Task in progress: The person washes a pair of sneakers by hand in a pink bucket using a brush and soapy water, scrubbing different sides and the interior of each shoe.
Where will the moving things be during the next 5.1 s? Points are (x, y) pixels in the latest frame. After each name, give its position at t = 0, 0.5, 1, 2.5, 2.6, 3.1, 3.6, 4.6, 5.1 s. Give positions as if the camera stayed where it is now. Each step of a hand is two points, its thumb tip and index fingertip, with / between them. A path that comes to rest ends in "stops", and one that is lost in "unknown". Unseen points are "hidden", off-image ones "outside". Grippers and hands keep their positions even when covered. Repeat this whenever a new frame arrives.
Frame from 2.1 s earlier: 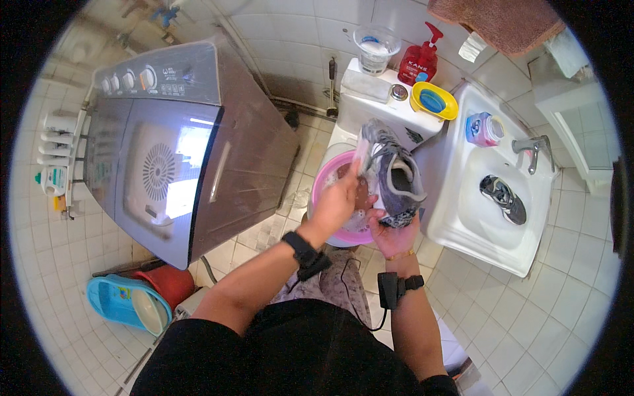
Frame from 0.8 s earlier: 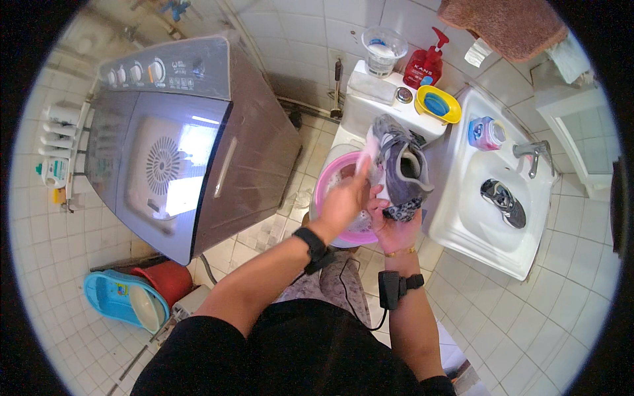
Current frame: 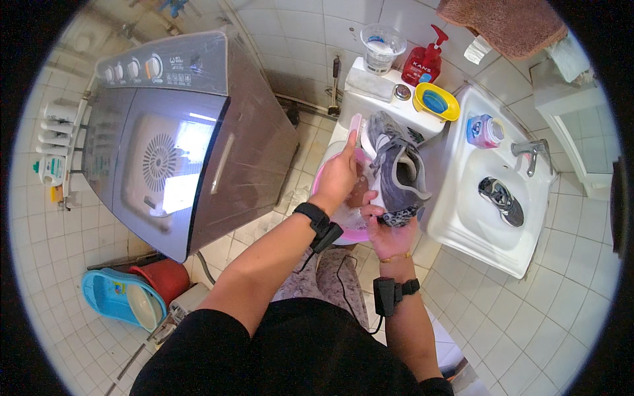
gray sneaker with white stripes: (394, 166) (394, 166) (394, 162) (409, 157) (412, 157) (406, 154) (395, 159) (373, 178) (365, 183)
pink scrub brush: (354, 134) (355, 132) (356, 132) (375, 166) (379, 172) (376, 173) (372, 180) (372, 168) (355, 159)
left hand: (354, 162)/(354, 135) (352, 146)/(355, 127) (350, 143)/(353, 125) (362, 193)/(372, 168) (364, 196)/(374, 172) (368, 187)/(376, 168) (346, 202)/(369, 185) (354, 185)/(371, 173) (344, 171)/(355, 163)
right hand: (417, 200)/(385, 182) (417, 198)/(384, 182) (419, 196)/(386, 179) (425, 187)/(399, 169) (427, 187)/(403, 169) (424, 181)/(399, 169) (417, 170)/(395, 159) (390, 176)/(372, 171) (378, 188)/(373, 183)

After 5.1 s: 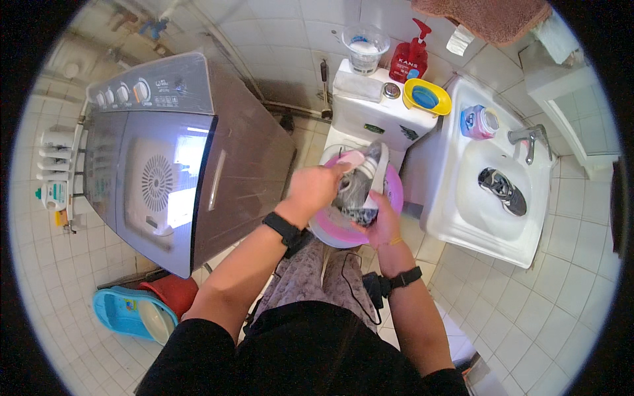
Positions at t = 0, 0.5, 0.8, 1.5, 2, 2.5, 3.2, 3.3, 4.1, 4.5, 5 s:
gray sneaker with white stripes: (360, 186) (343, 193) (347, 193) (362, 192) (372, 188) (373, 198) (380, 192) (375, 193) (383, 187) stops
pink scrub brush: (347, 163) (335, 146) (338, 149) (348, 164) (361, 164) (362, 172) (382, 172) (369, 165) (369, 169) (376, 168) (372, 173)
left hand: (337, 177)/(348, 167) (330, 158)/(338, 147) (332, 167)/(337, 150) (351, 184)/(345, 163) (361, 185)/(355, 163) (361, 187)/(370, 171) (369, 192)/(379, 169) (358, 184)/(367, 163) (363, 190)/(370, 166) (359, 191)/(368, 166) (360, 198)/(371, 171)
right hand: (372, 190)/(368, 185) (358, 205)/(358, 193) (368, 203)/(365, 190) (361, 203)/(374, 187) (355, 206)/(400, 176) (364, 208)/(396, 184) (368, 200)/(403, 179) (366, 201)/(403, 178) (378, 198)/(417, 176) (383, 195)/(422, 176) (389, 191)/(427, 177)

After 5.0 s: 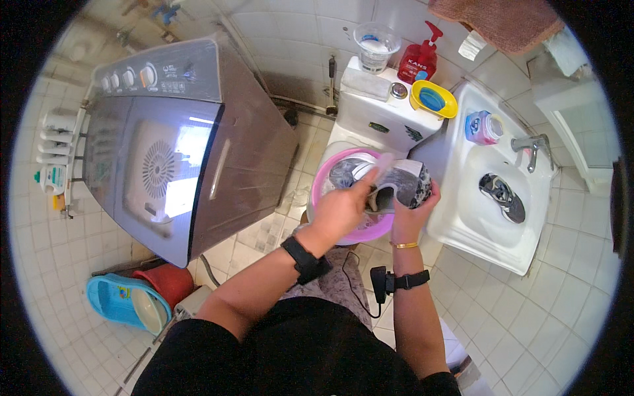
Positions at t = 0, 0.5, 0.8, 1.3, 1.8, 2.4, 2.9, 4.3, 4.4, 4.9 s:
gray sneaker with white stripes: (387, 181) (389, 180) (385, 178) (386, 182) (357, 172) (364, 165) (373, 157) (383, 145) stops
pink scrub brush: (375, 171) (373, 167) (407, 175) (371, 160) (383, 159) (416, 185) (394, 186) (388, 157) (387, 143) (389, 171)
left hand: (362, 195)/(374, 169) (357, 191)/(370, 165) (378, 194)/(399, 171) (377, 194)/(363, 151) (359, 179)/(376, 144) (382, 199)/(410, 172) (373, 198)/(393, 184) (370, 171)/(391, 155) (370, 162)/(391, 144) (368, 183)/(387, 166)
right hand: (391, 190)/(430, 178) (391, 187)/(430, 175) (389, 187)/(428, 175) (386, 195)/(426, 181) (386, 204)/(420, 191) (400, 179)/(385, 172) (412, 178)/(396, 166) (393, 178)/(395, 170) (392, 181)/(395, 170) (392, 184)/(398, 171)

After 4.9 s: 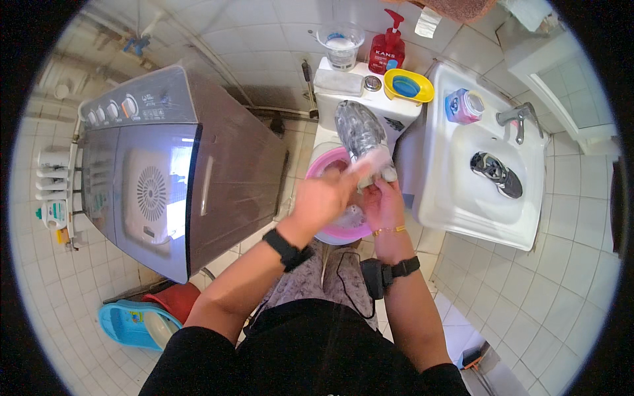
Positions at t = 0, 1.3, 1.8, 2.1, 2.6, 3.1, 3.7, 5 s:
gray sneaker with white stripes: (365, 141) (360, 142) (358, 142) (360, 145) (369, 137) (357, 135) (367, 139) (368, 154)
pink scrub brush: (368, 164) (356, 177) (380, 167) (356, 175) (376, 165) (386, 172) (349, 179) (359, 177)
left hand: (349, 180)/(364, 159) (336, 200)/(357, 179) (357, 188)/(374, 169) (341, 193)/(360, 175) (347, 190)/(365, 171) (358, 188)/(383, 168) (330, 194)/(354, 176) (333, 189)/(358, 173)
right hand: (375, 177)/(380, 163) (422, 171)/(379, 156) (414, 173)/(370, 163) (418, 172)/(373, 158) (423, 172)/(382, 157) (415, 170)/(374, 156) (388, 161)/(380, 158) (385, 174)/(383, 169)

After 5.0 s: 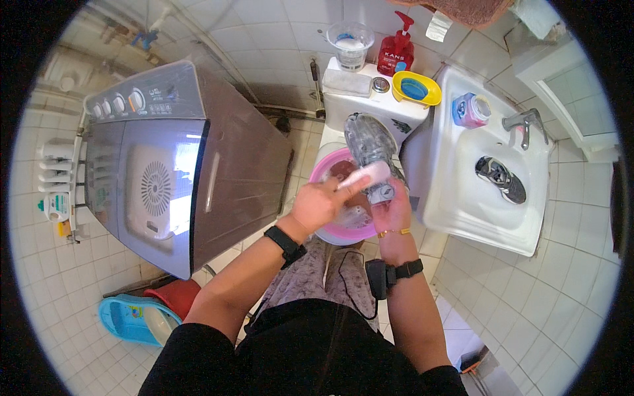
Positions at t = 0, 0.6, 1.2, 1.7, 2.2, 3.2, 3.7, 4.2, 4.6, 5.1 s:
gray sneaker with white stripes: (374, 155) (368, 169) (370, 174) (376, 178) (380, 178) (385, 174) (386, 177) (387, 176) (377, 174) (368, 165)
pink scrub brush: (366, 177) (333, 142) (357, 155) (331, 141) (349, 144) (325, 143) (343, 143) (358, 152) (339, 140) (347, 148)
left hand: (339, 188)/(364, 173) (326, 165)/(338, 143) (344, 174)/(353, 156) (329, 160)/(336, 139) (343, 164)/(347, 146) (325, 157)/(325, 141) (339, 166)/(345, 143) (350, 183)/(356, 151) (333, 167)/(337, 137) (340, 177)/(352, 154)
right hand: (391, 176)/(389, 170) (371, 184)/(374, 174) (380, 177)/(375, 170) (381, 180)/(376, 172) (385, 180)/(379, 175) (381, 177)/(377, 173) (380, 179)/(375, 175) (394, 176)/(378, 173) (402, 176)/(384, 168) (381, 177)/(374, 169)

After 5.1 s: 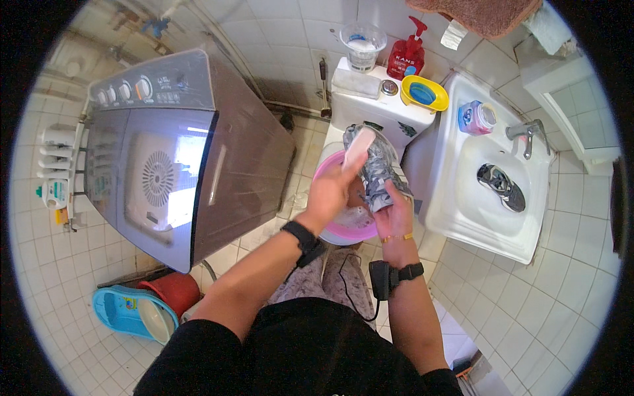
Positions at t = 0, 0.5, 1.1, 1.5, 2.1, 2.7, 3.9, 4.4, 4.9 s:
gray sneaker with white stripes: (377, 166) (379, 165) (386, 166) (395, 166) (402, 165) (411, 164) (415, 159) (402, 144) (403, 144)
pink scrub brush: (358, 148) (363, 160) (365, 130) (368, 145) (386, 143) (364, 168) (364, 174) (395, 178) (394, 170)
left hand: (349, 177)/(363, 155) (354, 181)/(356, 151) (355, 154)/(357, 125) (359, 170)/(361, 140) (372, 163)/(376, 136) (347, 184)/(358, 158) (345, 194)/(358, 169) (366, 185)/(382, 161) (364, 182)/(387, 160)
right hand: (390, 179)/(383, 171) (399, 178)/(387, 170) (402, 181)/(393, 171) (407, 180)/(399, 168) (405, 176)/(399, 164) (416, 175)/(411, 162) (428, 176)/(422, 162) (423, 173)/(409, 161) (416, 177)/(404, 163)

